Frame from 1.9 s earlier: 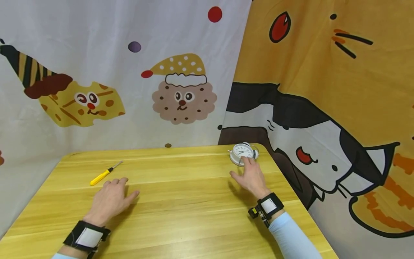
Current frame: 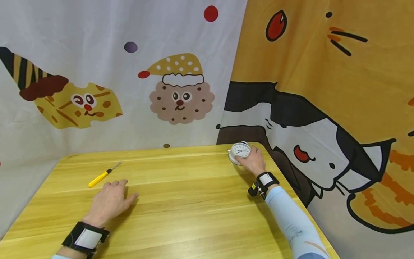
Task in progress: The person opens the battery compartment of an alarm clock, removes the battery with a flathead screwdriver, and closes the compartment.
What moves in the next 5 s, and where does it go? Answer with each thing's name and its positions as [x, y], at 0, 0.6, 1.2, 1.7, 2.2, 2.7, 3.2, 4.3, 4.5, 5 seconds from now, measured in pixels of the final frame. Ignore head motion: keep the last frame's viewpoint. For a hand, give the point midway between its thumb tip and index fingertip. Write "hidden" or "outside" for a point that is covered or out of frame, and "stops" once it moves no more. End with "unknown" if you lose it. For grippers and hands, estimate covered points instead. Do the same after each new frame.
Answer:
white twin-bell alarm clock: [241, 153] [240, 153] [240, 152] [240, 153] [240, 154] [238, 155] [235, 156] [229, 158] stops
right hand: [247, 152] [245, 152] [245, 152] [245, 152] [244, 153] [242, 154] [239, 155] [233, 156] stops

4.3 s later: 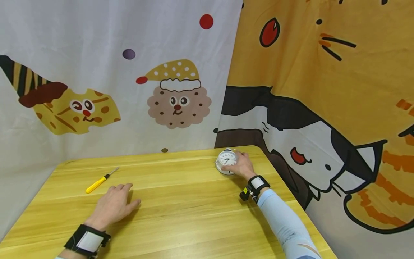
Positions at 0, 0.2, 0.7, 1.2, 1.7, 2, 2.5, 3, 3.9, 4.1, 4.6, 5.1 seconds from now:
white twin-bell alarm clock: [227, 161] [226, 162] [226, 162] [225, 162] [220, 164] [218, 164] [212, 167] [209, 168] [200, 174] [198, 175] [192, 179] [188, 183]
left hand: [135, 194] [135, 194] [135, 194] [135, 195] [135, 195] [135, 196] [137, 196] [141, 196] [153, 196] [155, 197] [159, 200] [162, 200]
right hand: [231, 159] [230, 160] [229, 160] [228, 160] [224, 162] [222, 162] [216, 164] [212, 167] [203, 173] [200, 174] [194, 179] [190, 183]

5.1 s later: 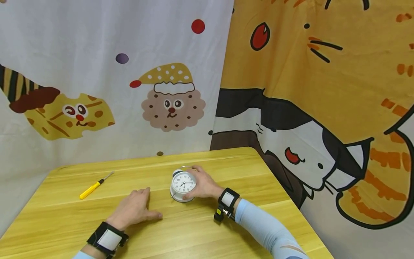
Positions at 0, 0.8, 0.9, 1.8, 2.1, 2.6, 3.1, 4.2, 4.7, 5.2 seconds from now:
white twin-bell alarm clock: [184, 185] [176, 193] [176, 194] [174, 198] stops
left hand: [157, 203] [164, 204] [165, 204] [169, 207] [167, 204] [167, 203] [168, 203] [169, 203] [167, 201] [167, 199]
right hand: [185, 185] [178, 193] [178, 194] [177, 197] [179, 200] [184, 201] [184, 203] [183, 202] [181, 201] [180, 202]

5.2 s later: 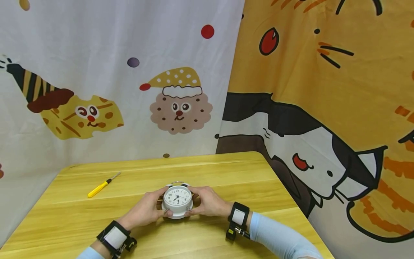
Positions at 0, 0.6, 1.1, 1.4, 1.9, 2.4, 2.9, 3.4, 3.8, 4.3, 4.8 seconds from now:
white twin-bell alarm clock: [177, 200] [177, 198] [178, 196] [178, 195] [178, 194] [179, 192] stops
left hand: [173, 201] [173, 197] [172, 194] [173, 191] [171, 196] [168, 192] [171, 193] [174, 192] [174, 190] stops
right hand: [185, 204] [185, 201] [188, 199] [189, 197] [190, 196] [192, 193] [192, 192] [190, 190] [192, 187] stops

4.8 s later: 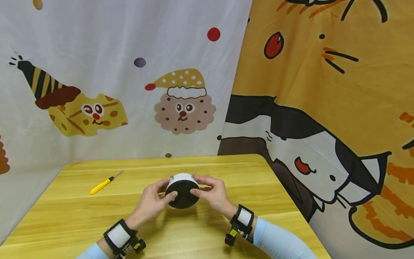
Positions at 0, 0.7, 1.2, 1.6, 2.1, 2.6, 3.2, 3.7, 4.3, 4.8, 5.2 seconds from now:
white twin-bell alarm clock: [182, 191] [182, 194] [183, 197] [183, 198] [182, 200] [182, 200] [182, 199] [182, 202] stops
black battery cover: hidden [182, 184] [182, 184] [182, 185] [181, 186] [182, 186] [181, 186] [181, 189] [181, 191] stops
left hand: [176, 188] [177, 189] [179, 190] [178, 194] [179, 196] [178, 195] [178, 197] [179, 198] stops
right hand: [194, 185] [194, 185] [194, 187] [193, 188] [192, 190] [191, 189] [190, 189] [190, 192] [191, 196] stops

